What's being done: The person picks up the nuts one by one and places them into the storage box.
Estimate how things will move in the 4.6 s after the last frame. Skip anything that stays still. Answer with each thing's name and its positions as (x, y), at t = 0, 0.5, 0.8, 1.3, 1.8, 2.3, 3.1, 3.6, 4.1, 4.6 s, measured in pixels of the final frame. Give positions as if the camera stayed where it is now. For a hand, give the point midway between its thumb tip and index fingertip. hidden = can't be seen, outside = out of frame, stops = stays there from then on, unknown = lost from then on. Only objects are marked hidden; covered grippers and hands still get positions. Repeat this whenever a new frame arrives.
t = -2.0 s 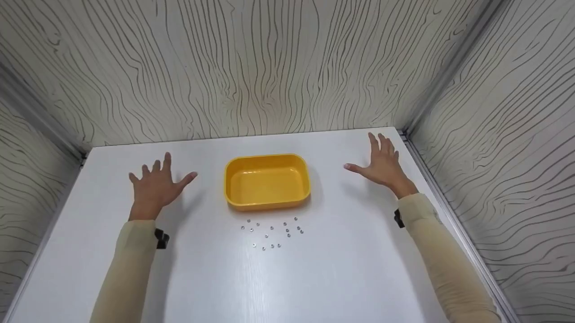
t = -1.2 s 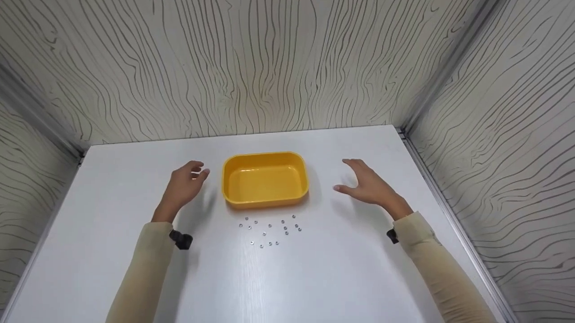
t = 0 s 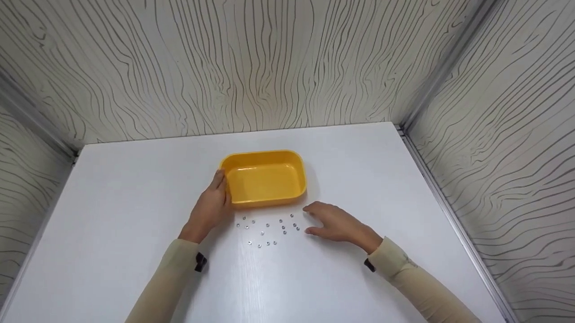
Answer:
right hand: (312, 228) (309, 234) (306, 238) (306, 239) (306, 238) (305, 238) (305, 236) (306, 237) (307, 238) (302, 236)

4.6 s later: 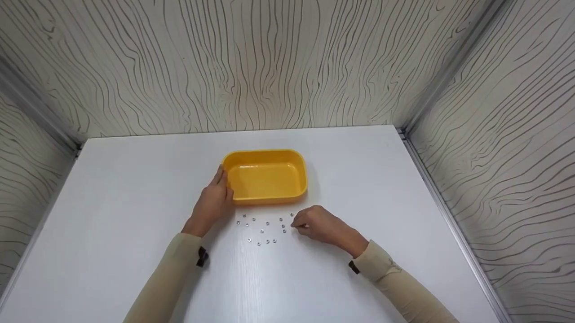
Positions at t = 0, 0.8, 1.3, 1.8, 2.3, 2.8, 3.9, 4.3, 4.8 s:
small silver nut: (292, 225) (287, 201) (288, 187) (290, 171) (286, 169) (284, 171) (255, 167) stops
right hand: (301, 235) (295, 209) (296, 191) (299, 175) (296, 171) (292, 174) (295, 188) (291, 215) (295, 230)

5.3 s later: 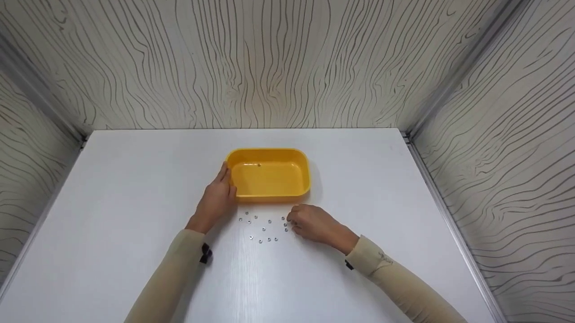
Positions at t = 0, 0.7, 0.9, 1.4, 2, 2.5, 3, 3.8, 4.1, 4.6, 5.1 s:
small silver nut: hidden hidden hidden hidden hidden hidden (288, 229) (292, 204) (292, 181) (293, 160) (294, 156)
right hand: (299, 233) (301, 234) (300, 232) (301, 233) (300, 235) (298, 238) (298, 238) (300, 214) (302, 189) (301, 163) (301, 161)

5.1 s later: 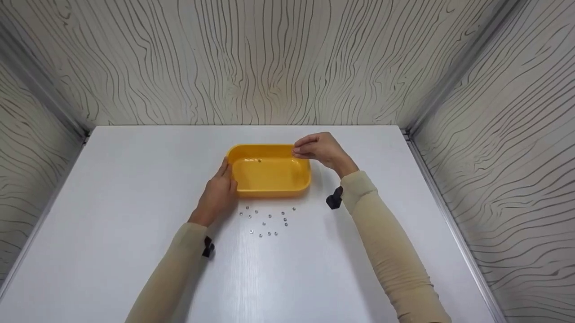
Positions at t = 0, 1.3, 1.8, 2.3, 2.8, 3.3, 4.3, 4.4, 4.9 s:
small silver nut: (295, 152) (285, 177) stops
right hand: (301, 156) (302, 170) (301, 186) (299, 208) (297, 219) (298, 219) (299, 221) stops

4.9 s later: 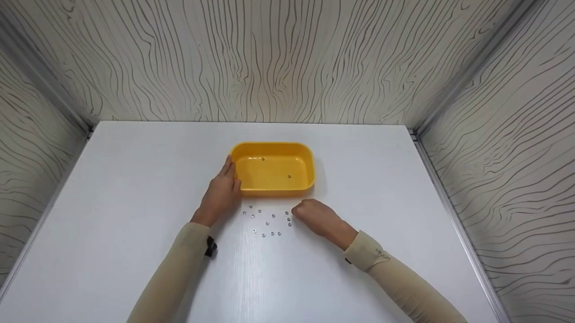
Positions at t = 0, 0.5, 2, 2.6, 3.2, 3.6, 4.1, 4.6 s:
small silver nut: hidden hidden (289, 168) (292, 159) (292, 166) (272, 164) stops
right hand: (304, 223) (305, 223) (300, 174) (299, 163) (300, 167) (303, 166) (304, 168) (301, 180)

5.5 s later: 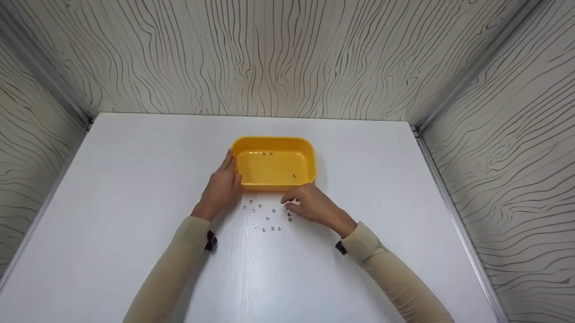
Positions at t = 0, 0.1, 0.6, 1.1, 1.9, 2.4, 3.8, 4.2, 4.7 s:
small silver nut: (287, 208) hidden hidden hidden hidden hidden (282, 210) (280, 206) (281, 185)
right hand: (291, 213) (290, 215) (295, 218) (293, 215) (293, 219) (293, 220) (291, 217) (291, 215) (291, 194)

